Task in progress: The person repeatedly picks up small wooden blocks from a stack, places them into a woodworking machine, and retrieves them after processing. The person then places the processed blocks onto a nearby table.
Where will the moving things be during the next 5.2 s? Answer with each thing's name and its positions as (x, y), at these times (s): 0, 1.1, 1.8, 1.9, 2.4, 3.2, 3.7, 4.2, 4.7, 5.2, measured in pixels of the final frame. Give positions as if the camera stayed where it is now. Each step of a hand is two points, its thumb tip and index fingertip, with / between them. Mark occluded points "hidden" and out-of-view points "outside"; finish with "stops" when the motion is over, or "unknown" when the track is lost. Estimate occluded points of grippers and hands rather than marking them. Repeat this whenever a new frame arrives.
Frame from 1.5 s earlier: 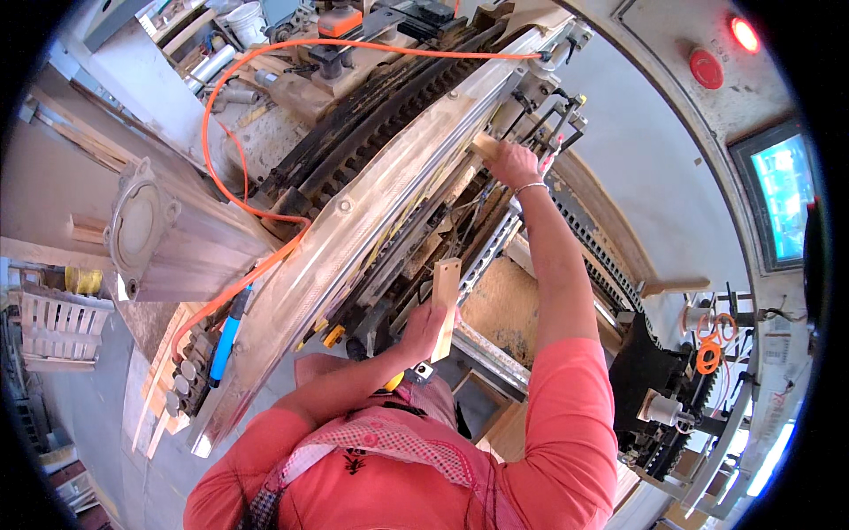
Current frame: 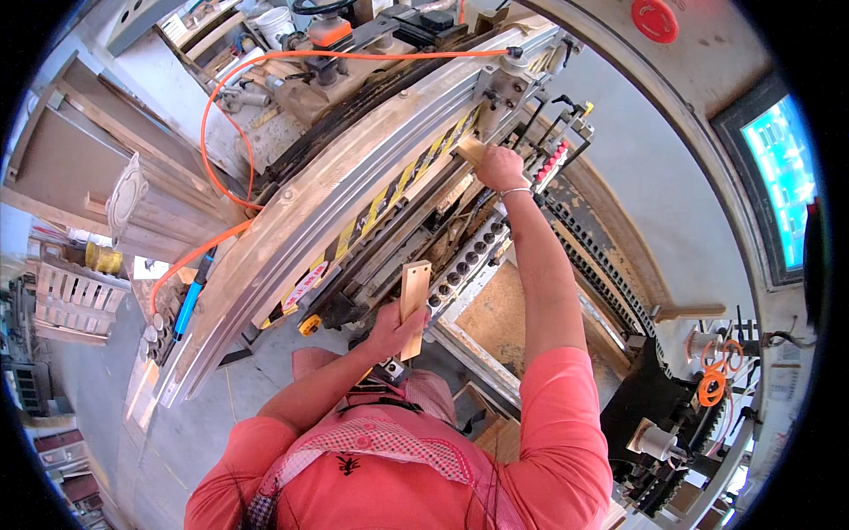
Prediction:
small wooden block: (414, 309) (412, 309) (414, 310) (414, 310) (412, 310) (408, 309) (419, 305) (247, 373) (214, 281) (221, 276)
small wooden block: (480, 158) (473, 160) (474, 161) (474, 161) (473, 160) (471, 158) (474, 159) (476, 177) stops
left hand: (423, 311)/(427, 303) (422, 311)/(429, 299) (422, 311)/(429, 301) (422, 311)/(429, 301) (421, 313)/(428, 302) (416, 308)/(424, 297) (425, 315)/(427, 313) (249, 374)/(250, 365) (203, 276)/(208, 275) (211, 272)/(212, 266)
right hand: (481, 167)/(491, 159) (477, 171)/(485, 166) (481, 171)/(485, 168) (478, 173)/(486, 168) (475, 172)/(484, 167) (473, 171)/(479, 167) (472, 170)/(487, 163) (484, 191)/(500, 175) (491, 344)/(495, 334) (502, 402)/(507, 390)

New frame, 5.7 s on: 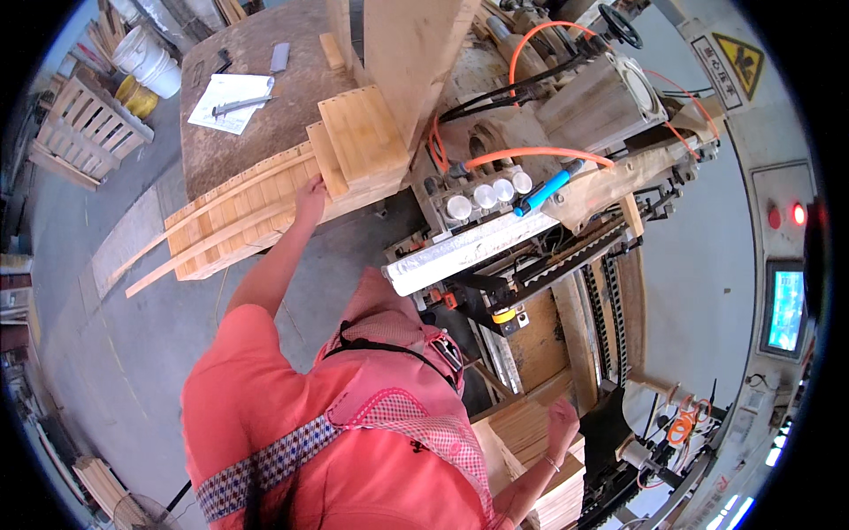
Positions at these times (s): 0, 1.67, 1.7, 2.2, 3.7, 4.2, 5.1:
small wooden block: (631, 215) (631, 215) (631, 215) (641, 211) (568, 279) (567, 278) (575, 276)
small wooden block: hidden (625, 199) (624, 195) (629, 206) (611, 191) stops
left hand: (320, 182)/(324, 174) (541, 300)/(549, 296) (541, 300)/(549, 296) (560, 277)/(565, 265) (554, 270)/(553, 274) (555, 270)/(552, 274) (560, 272)/(559, 277)
right hand: (554, 408)/(559, 403) (624, 216)/(633, 219) (621, 211)/(630, 214) (624, 227)/(633, 222) (607, 205)/(617, 205) (604, 196)/(614, 196) (609, 196)/(617, 198)

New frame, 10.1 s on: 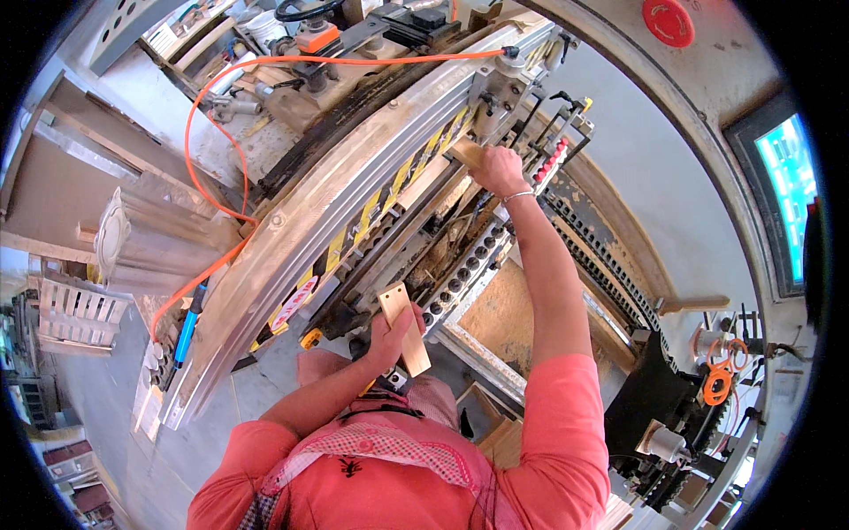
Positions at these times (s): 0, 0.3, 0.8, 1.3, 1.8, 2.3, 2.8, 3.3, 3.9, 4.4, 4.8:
small wooden block: (405, 330) (405, 329) (404, 330) (400, 342) (253, 391) (209, 296) (224, 281) hidden hidden hidden hidden
small wooden block: (476, 159) (477, 158) (473, 156) (471, 159) (473, 167) (479, 182) stops
small wooden block: hidden hidden hidden hidden hidden hidden hidden (524, 514) (540, 503) (563, 394) (489, 162)
left hand: (407, 310)/(418, 310) (407, 310)/(417, 311) (407, 312)/(417, 314) (400, 325)/(412, 324) (231, 374)/(238, 369) (192, 286)/(199, 282) (211, 272)/(214, 269) (204, 315)/(193, 302) (297, 373)/(298, 352) (333, 378)/(338, 362) (376, 356)/(380, 338)
right hand: (472, 171)/(486, 161) (470, 170)/(486, 163) (478, 166)/(484, 163) (473, 166)/(492, 158) (478, 160)/(493, 149) (487, 313)/(493, 305) (490, 398)/(498, 390) (492, 456)/(499, 456) (544, 498)/(556, 509) (560, 400)/(580, 394) (501, 189)/(517, 179)

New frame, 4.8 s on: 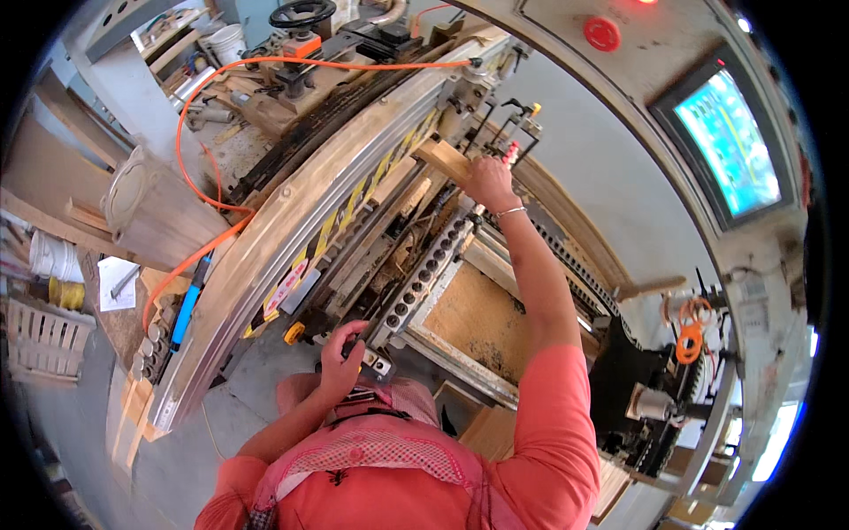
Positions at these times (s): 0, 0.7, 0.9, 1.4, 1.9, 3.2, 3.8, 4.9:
small wooden block: (440, 163) (425, 223) (411, 272) (391, 305) (396, 304) (395, 302) (389, 305) (174, 353)
small wooden block: (452, 159) (438, 214) (427, 258) (447, 162) (444, 161) (439, 158) (438, 158) (460, 160)
left hand: (360, 345)/(362, 326) (417, 271)/(414, 248) (422, 277)/(423, 262) (403, 317)/(402, 303) (402, 318)/(399, 300) (400, 317)/(396, 297) (385, 309)/(390, 289) (167, 350)/(177, 348)
right hand: (463, 184)/(476, 175) (455, 246)/(458, 225) (442, 286)/(443, 260) (452, 183)/(463, 171) (451, 182)/(466, 173) (440, 173)/(454, 167) (441, 174)/(455, 166) (458, 169)/(472, 156)

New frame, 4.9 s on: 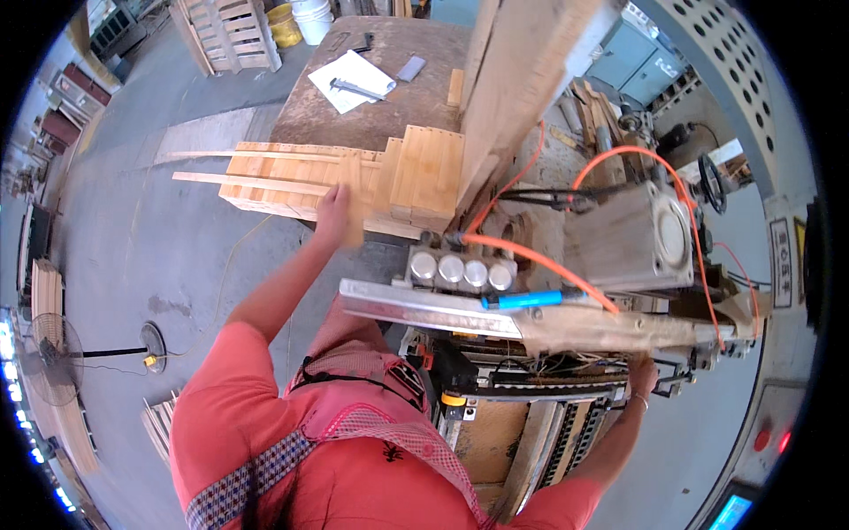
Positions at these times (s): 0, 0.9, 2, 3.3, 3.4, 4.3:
small wooden block: (350, 199) (377, 167) hidden hidden hidden hidden
small wooden block: (641, 360) (635, 365) (635, 346) (631, 342) (631, 343) (636, 367)
left hand: (346, 188)/(352, 196) (368, 159)/(374, 163) (480, 392)/(495, 383) (478, 393)/(496, 380) (478, 392)/(496, 380) (483, 389)/(503, 380)
right hand: (630, 360)/(643, 363) (629, 359)/(636, 363) (625, 355)/(632, 357) (624, 356)/(626, 356) (624, 356)/(626, 355) (610, 373)/(629, 378)

